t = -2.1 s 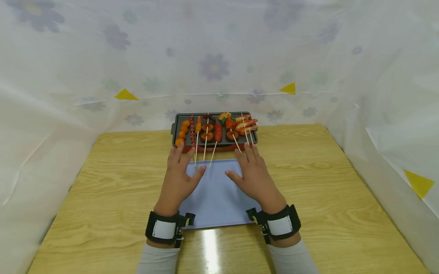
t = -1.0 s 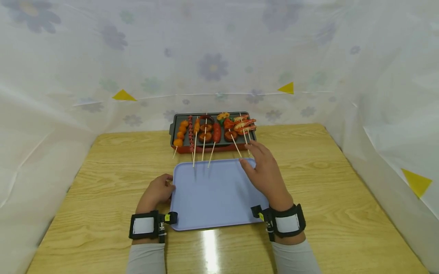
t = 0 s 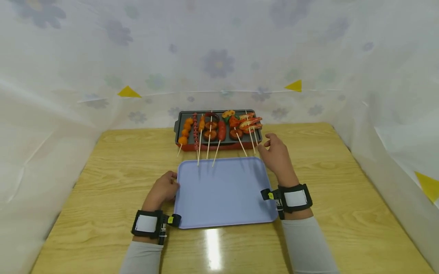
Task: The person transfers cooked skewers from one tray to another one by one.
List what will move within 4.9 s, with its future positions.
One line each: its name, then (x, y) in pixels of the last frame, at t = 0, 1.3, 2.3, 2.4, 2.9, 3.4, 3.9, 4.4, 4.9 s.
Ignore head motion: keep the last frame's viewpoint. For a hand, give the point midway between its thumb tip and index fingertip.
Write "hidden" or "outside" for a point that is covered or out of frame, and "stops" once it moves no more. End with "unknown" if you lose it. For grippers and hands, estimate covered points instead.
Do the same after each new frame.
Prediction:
shrimp skewer: (250, 124) (252, 128) (262, 126) (263, 126) (268, 121) (263, 121) (257, 122) (244, 127) (242, 128)
right hand: (264, 140) (258, 153) (271, 153) (271, 154) (275, 151) (270, 154) (266, 155) (258, 162) (256, 163)

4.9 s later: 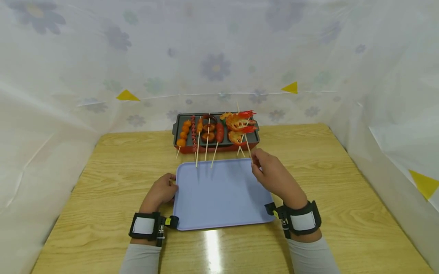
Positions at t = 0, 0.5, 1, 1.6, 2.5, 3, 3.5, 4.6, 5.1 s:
shrimp skewer: (240, 129) (238, 130) (249, 132) (258, 148) (254, 165) (253, 169) hidden (251, 171) (251, 171)
right hand: (254, 164) (249, 165) (258, 168) (266, 180) (264, 195) (263, 199) unknown

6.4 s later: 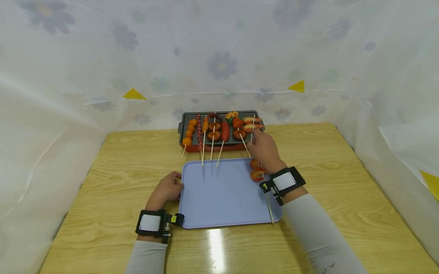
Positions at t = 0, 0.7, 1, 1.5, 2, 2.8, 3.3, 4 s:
right hand: (253, 136) (259, 149) (260, 152) (261, 152) (264, 154) (261, 155) (259, 156) (253, 159)

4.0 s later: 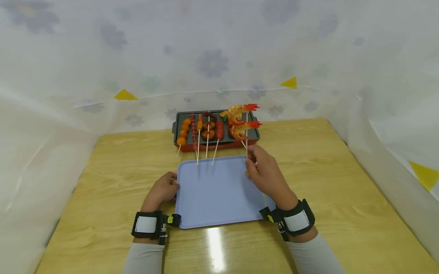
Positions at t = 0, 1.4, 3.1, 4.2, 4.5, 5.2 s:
shrimp skewer: (241, 122) (249, 129) hidden (248, 167) stops
right hand: (248, 156) (253, 165) unknown

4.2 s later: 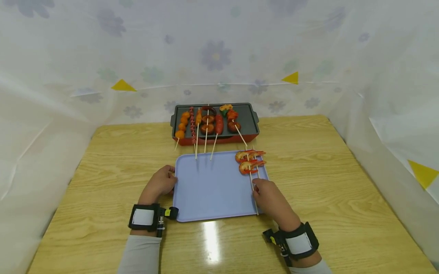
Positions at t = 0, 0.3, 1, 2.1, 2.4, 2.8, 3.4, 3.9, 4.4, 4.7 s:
right hand: (255, 190) (257, 184) (247, 177) (249, 151) (245, 144) (241, 134) (241, 131) (239, 135) (238, 142) (238, 144)

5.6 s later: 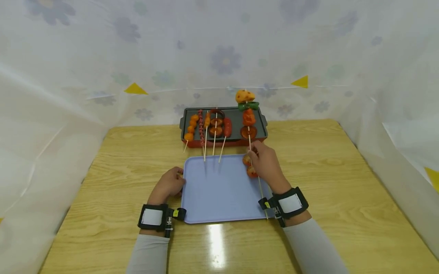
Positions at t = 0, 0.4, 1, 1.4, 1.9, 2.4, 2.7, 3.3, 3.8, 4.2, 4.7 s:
mixed vegetable and mushroom skewer: (248, 116) (251, 121) (245, 125) (250, 127) (252, 133) (249, 141) (258, 137) (256, 149) (249, 161) (247, 165) (247, 167)
right hand: (250, 151) (252, 158) (251, 161) (251, 163) (247, 167) (246, 177) (250, 177) (254, 189) (253, 198) (252, 200) (253, 202)

